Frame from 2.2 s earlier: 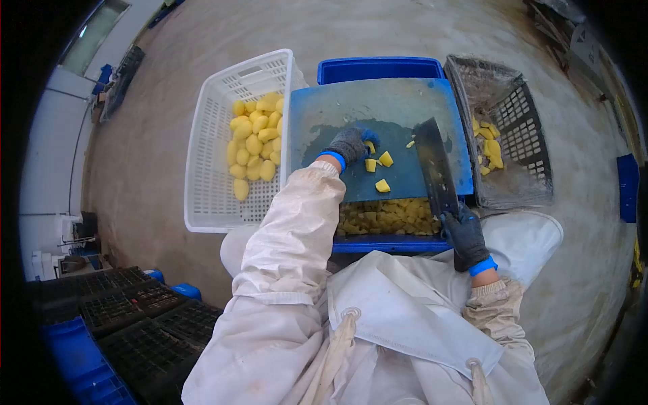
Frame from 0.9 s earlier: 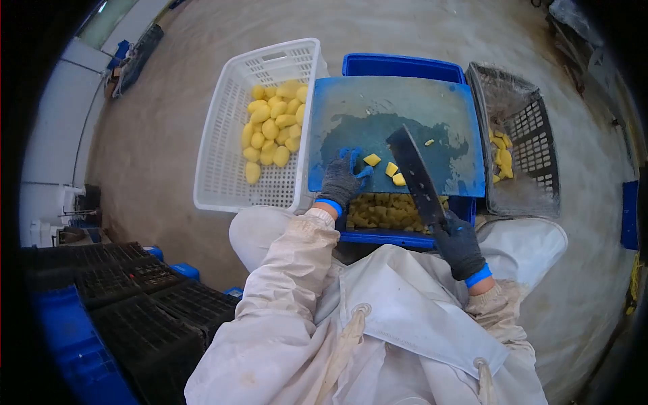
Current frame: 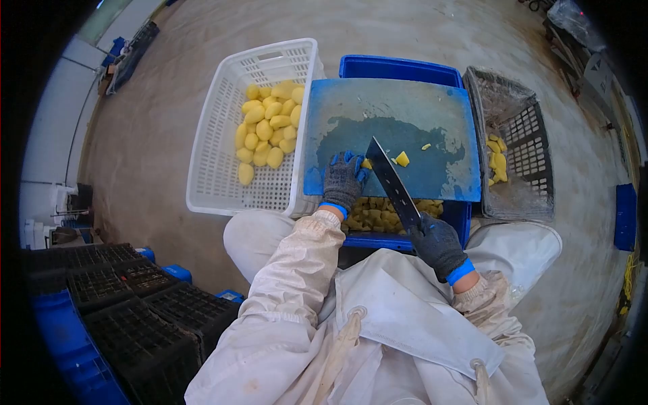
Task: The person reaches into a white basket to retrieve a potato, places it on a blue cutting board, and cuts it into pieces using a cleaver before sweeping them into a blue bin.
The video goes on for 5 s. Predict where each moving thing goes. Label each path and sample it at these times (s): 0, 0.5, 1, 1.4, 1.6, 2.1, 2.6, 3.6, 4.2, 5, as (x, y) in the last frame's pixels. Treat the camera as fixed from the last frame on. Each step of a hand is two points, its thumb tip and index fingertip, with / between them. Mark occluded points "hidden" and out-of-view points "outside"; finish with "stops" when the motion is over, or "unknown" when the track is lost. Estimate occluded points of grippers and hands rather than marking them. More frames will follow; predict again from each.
steel cleaver: (393, 183) (450, 163) (455, 160) (445, 155) (456, 161) (444, 155) (432, 168) (403, 171) (391, 167) (354, 159)
peeled potato: hidden hidden hidden hidden hidden (267, 121) (377, 161) (379, 168) (374, 158) (376, 168)
left hand: (365, 171)/(361, 157) (379, 164)/(386, 140) (373, 192)/(386, 177) (262, 147)/(254, 141) (286, 159)/(273, 146) (263, 116)/(272, 112) (388, 156)/(375, 143) (375, 155)/(372, 143) (373, 157)/(369, 144) (350, 163)/(347, 150)
right hand: (412, 227)/(418, 224) (455, 215)/(453, 210) (464, 205)/(462, 199) (451, 195)/(452, 191) (460, 202)/(460, 202) (450, 193)/(450, 192) (437, 214)/(434, 210) (408, 220)/(408, 220) (396, 215)/(403, 213) (362, 199)/(371, 197)

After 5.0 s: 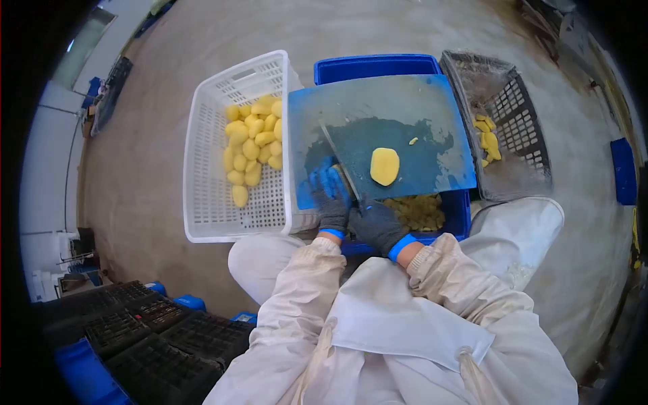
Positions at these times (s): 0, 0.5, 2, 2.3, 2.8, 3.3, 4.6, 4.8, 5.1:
steel cleaver: (341, 167) (370, 167) (337, 168) (408, 164) (392, 182) (380, 171) (419, 169) (445, 169) (451, 166)
peeled potato: (364, 173) (362, 176) (358, 177) (367, 175) (369, 174) (365, 171) (374, 169) (387, 171) (396, 177)
left hand: (339, 172)/(333, 159) (323, 171)/(315, 161) (341, 185)/(332, 172) (365, 174)/(331, 161) (357, 186)/(338, 159) (353, 182)/(337, 163) (367, 177)/(357, 142) (373, 188)/(371, 167) (395, 200)/(398, 179)
right hand: (357, 207)/(365, 202) (384, 218)/(391, 211) (357, 217)/(363, 209) (418, 227)/(417, 212) (412, 228)/(416, 218) (402, 216)/(411, 204) (433, 225)/(431, 215) (451, 219)/(448, 213) (454, 215)/(451, 208)

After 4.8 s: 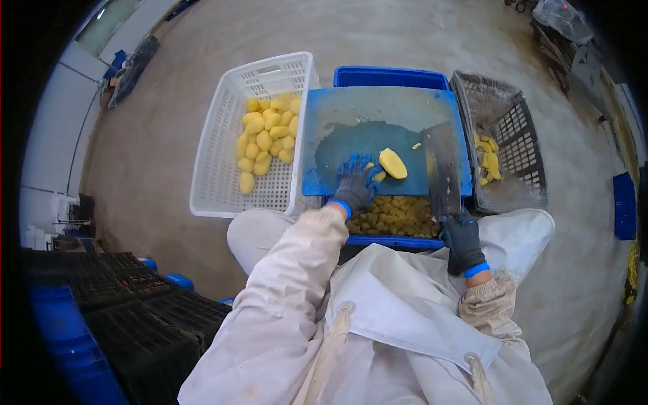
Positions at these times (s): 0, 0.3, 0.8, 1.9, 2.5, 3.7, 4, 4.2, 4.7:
steel cleaver: (442, 170) (448, 167) (440, 164) (381, 172) (404, 161) (390, 174) (380, 165) (419, 155) (435, 145)
peeled potato: (389, 166) (393, 166) (377, 169) (366, 170) (370, 167) (383, 175) (384, 172) (386, 172) hidden
left hand: (375, 184)/(375, 165) (393, 194)/(398, 174) (367, 174)/(381, 158) (360, 172)/(352, 162) (359, 169)/(363, 146) (375, 184)/(369, 164) (376, 185)/(369, 164) (385, 186)/(377, 153) (358, 160)/(357, 147)
right hand: (444, 217)/(442, 212) (447, 212)/(445, 207) (443, 208)/(442, 207) (407, 208)/(412, 205) (418, 213)/(419, 210) (402, 217)/(409, 215) (389, 208)/(396, 207) (423, 205)/(426, 198) (446, 191)/(445, 181)

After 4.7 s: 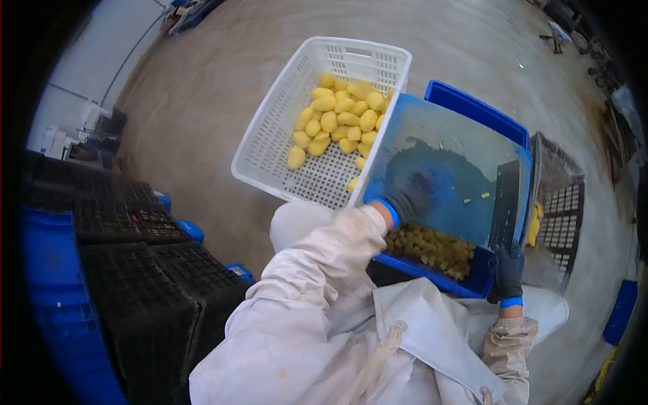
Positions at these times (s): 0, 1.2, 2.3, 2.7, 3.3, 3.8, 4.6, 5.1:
steel cleaver: (505, 205) (496, 195) (474, 205) (473, 201) (455, 161) (436, 191) (440, 195) (433, 205)
peeled potato: hidden (353, 118) (448, 196) (447, 195) (446, 192) (443, 196) stops
left hand: (438, 195)/(441, 180) (353, 110)/(368, 112) (454, 187)/(447, 179) (452, 187)/(443, 181) (448, 192)/(442, 179) (426, 189)/(416, 173) (419, 194)/(414, 181) (417, 195)/(413, 182)
right hand: (497, 251)/(499, 241) (492, 235)/(495, 227) (458, 254)/(463, 245) (464, 250)/(467, 233) (446, 212)/(447, 205) (436, 238)/(440, 228) (436, 239)/(442, 236) (433, 250)/(437, 246)

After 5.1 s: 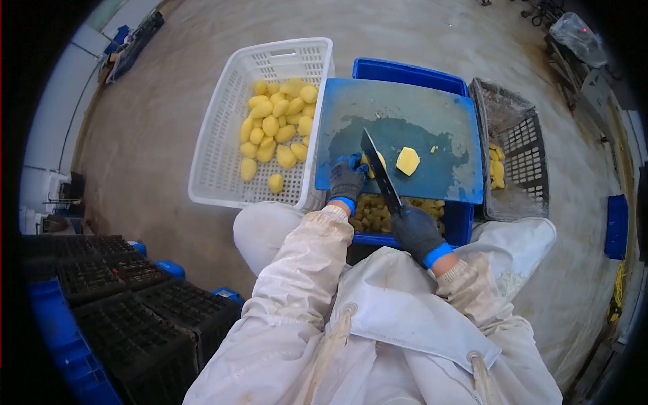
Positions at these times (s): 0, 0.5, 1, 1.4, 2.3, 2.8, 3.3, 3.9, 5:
steel cleaver: (381, 171) (439, 167) (411, 180) (400, 171) (452, 176) (476, 182) (447, 179) (412, 183) (448, 174)
peeled potato: (389, 163) (391, 163) (395, 168) (395, 168) (403, 166) (419, 166) (394, 170) (392, 170) (396, 174)
left hand: (365, 167)/(358, 156) (368, 170)/(385, 153) (379, 182)/(373, 159) (376, 180)/(372, 162) (391, 187)/(392, 152) (416, 176)/(423, 158) (384, 175)/(393, 149) (388, 176)/(381, 158) (387, 177)/(406, 158)
right hand: (393, 214)/(397, 210) (435, 222)/(436, 212) (417, 226)/(422, 221) (405, 220)/(411, 217) (445, 227)/(446, 218) (465, 221)/(463, 219) (450, 226)/(449, 221) (420, 228)/(424, 226) (447, 226)/(446, 222)

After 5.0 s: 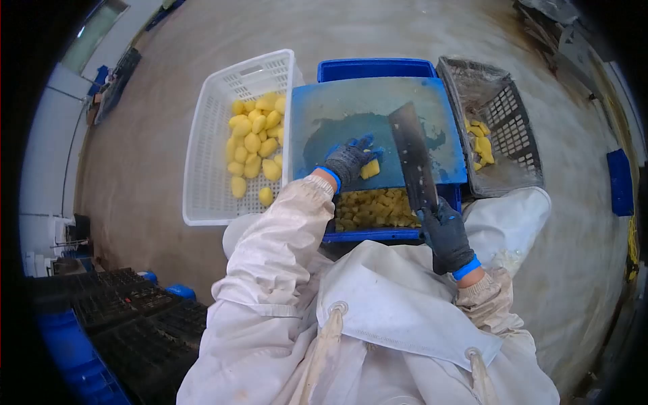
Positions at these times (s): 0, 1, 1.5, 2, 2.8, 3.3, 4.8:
steel cleaver: (414, 157) (393, 155) (383, 154) (430, 139) (418, 142) (408, 138) (401, 159)
peeled potato: (370, 167) (382, 167) (384, 165) (387, 214) hidden hidden hidden
peeled potato: (271, 170) (271, 170) (271, 170) (271, 170) (270, 165) (271, 108) (383, 161)
left hand: (361, 172)/(376, 150) (377, 173)/(370, 158) (374, 173)/(368, 155) (383, 198)/(387, 180) (281, 168)/(261, 170) (277, 120)/(266, 106) (377, 152)/(367, 140)
right hand: (421, 210)/(421, 206) (407, 199)/(412, 195) (397, 200)/(402, 195) (443, 195)/(438, 182) (426, 178)/(425, 178) (418, 179)/(419, 168) (414, 207)/(418, 199)

